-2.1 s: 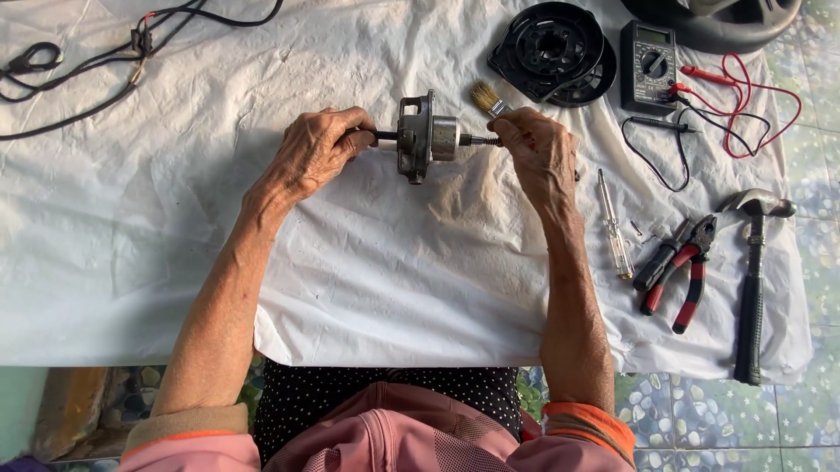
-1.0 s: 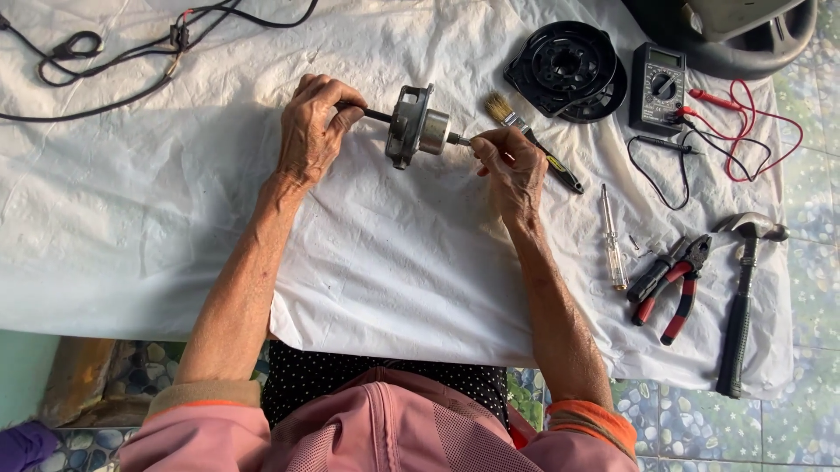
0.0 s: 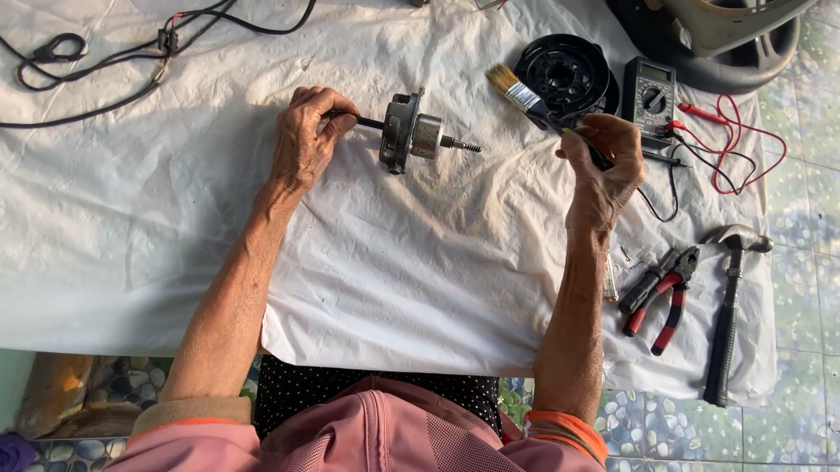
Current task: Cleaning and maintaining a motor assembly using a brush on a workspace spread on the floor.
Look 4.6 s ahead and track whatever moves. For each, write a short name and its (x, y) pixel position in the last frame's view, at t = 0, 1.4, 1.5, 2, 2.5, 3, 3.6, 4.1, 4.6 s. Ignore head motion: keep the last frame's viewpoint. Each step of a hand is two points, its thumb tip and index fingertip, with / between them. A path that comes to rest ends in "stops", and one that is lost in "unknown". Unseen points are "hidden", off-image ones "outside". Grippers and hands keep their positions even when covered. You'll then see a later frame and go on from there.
paintbrush: (547, 118) (477, 153) (479, 150) (484, 139) (527, 137) (539, 141) (528, 175) (521, 185) (522, 188)
right hand: (564, 136)/(586, 124) (516, 170)/(516, 166) (509, 164)/(507, 159) (537, 148)/(523, 150) (581, 138)/(572, 136) (590, 146)/(580, 136) (483, 138)/(487, 115) (466, 151)/(472, 151) (472, 154)/(475, 149)

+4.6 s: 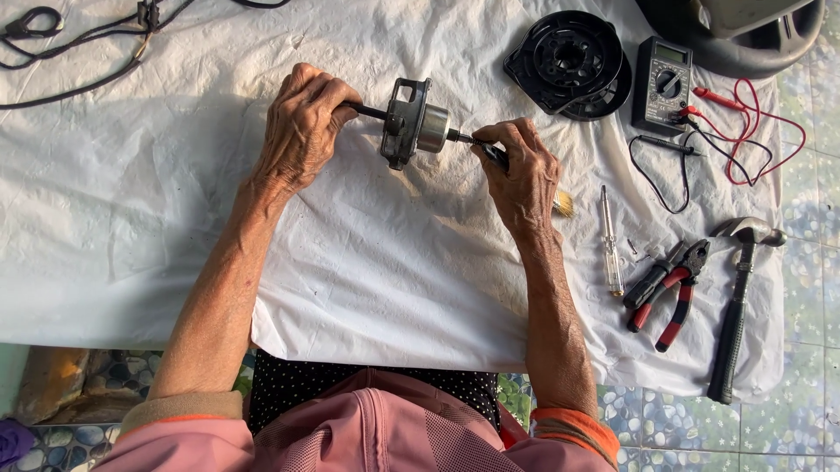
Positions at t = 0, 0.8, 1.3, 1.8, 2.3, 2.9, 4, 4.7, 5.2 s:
paintbrush: (528, 181) (561, 151) (519, 147) (493, 150) (474, 170) (520, 140) (593, 173) (532, 178) (537, 179)
right hand: (475, 143)/(477, 137) (624, 139)/(574, 154) (576, 138)/(546, 141) (519, 150)/(503, 146) (487, 180)/(482, 179) (577, 145)/(540, 148) (593, 143)/(577, 147) (478, 140)/(480, 140) (483, 140)/(485, 132)

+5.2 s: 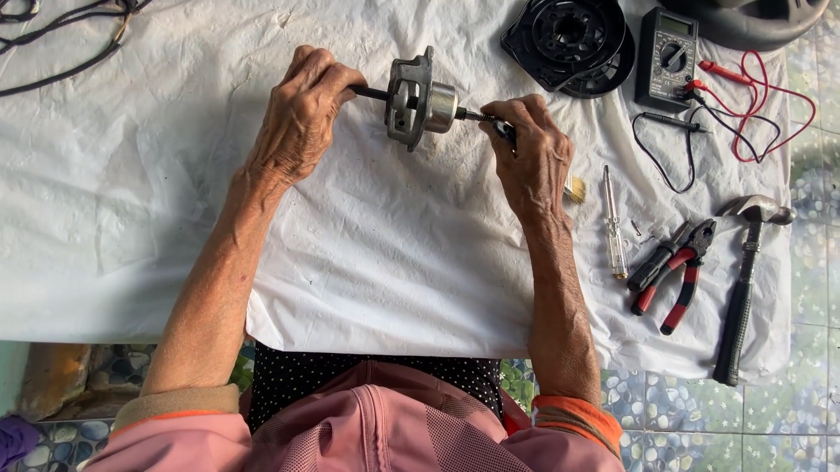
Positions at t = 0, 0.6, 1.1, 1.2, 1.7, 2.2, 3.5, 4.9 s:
metal motor assembly with shaft: (419, 102) (418, 87) (419, 87) (420, 87) (418, 85) (418, 85) (417, 86) (412, 88)
paintbrush: (538, 160) (535, 123) (530, 115) (543, 98) (543, 110) (541, 106) (547, 103) (435, 70)
right hand: (481, 120)/(483, 112) (603, 114)/(563, 122) (583, 103)/(543, 110) (595, 104)/(563, 106) (595, 99)/(560, 111) (592, 101)/(552, 105) (580, 100)/(553, 108) (427, 48)/(426, 42)

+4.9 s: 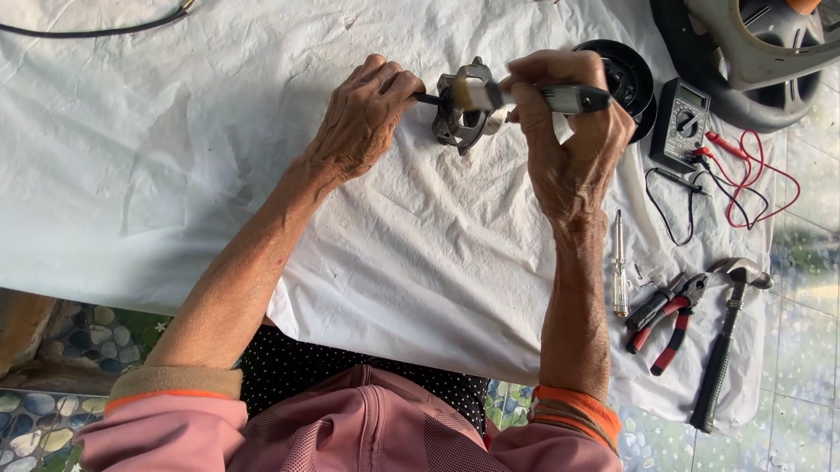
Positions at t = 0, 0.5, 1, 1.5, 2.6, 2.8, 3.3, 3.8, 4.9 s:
paintbrush: (522, 97) (563, 116) (568, 162) (567, 164) (563, 34) (565, 35) (540, 31) (524, 49) (581, 62)
left hand: (417, 94)/(413, 97) (412, 92)/(413, 92) (393, 87)/(403, 100) (408, 91)/(414, 96) (390, 89)/(416, 86) (389, 90)/(416, 89) (404, 91)/(416, 89) (408, 95)/(417, 97) (413, 101)/(420, 100)
right hand: (520, 77)/(519, 72) (548, 101)/(544, 100) (520, 123)/(525, 121) (521, 126)/(529, 123) (545, 32)/(553, 24) (546, 27)/(562, 17) (515, 17)/(544, 19) (528, 14)/(531, 22) (600, 43)/(591, 26)

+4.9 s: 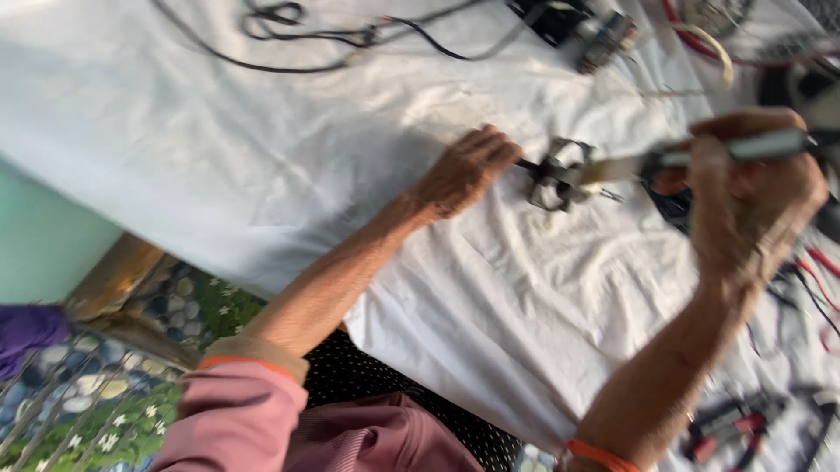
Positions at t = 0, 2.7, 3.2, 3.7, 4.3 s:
metal motor assembly with shaft: (562, 177) (577, 160) (574, 171) (579, 161) (566, 179)
paintbrush: (682, 157) hidden hidden hidden (762, 235)
left hand: (510, 163)/(517, 162) (516, 132)/(534, 117) (518, 130)/(531, 122) (518, 135)/(533, 129) (517, 136)/(520, 138)

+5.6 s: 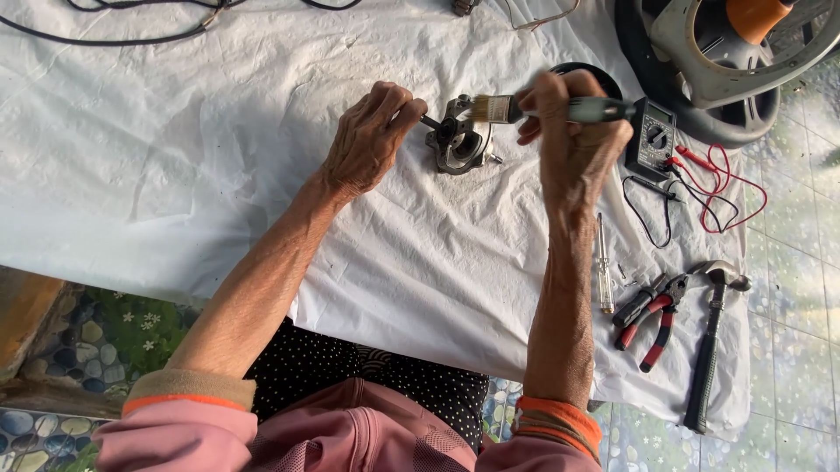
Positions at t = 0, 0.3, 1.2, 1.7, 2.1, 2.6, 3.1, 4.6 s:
paintbrush: hidden (529, 89) (581, 166) (613, 177) (624, 183) (583, 152) (511, 174) (542, 224)
left hand: (403, 107)/(420, 114) (402, 106)/(420, 113) (401, 105)/(416, 110) (402, 103)/(416, 111) (401, 99)/(411, 103) (394, 97)/(396, 97) (383, 94)/(388, 100) (377, 96)/(393, 102)
right hand: (548, 76)/(533, 100) (525, 62)/(515, 84) (595, 126)/(572, 145) (584, 138)/(563, 152) (592, 142)/(569, 151) (535, 148)/(536, 147) (516, 188)/(504, 177) (500, 146)/(508, 146)

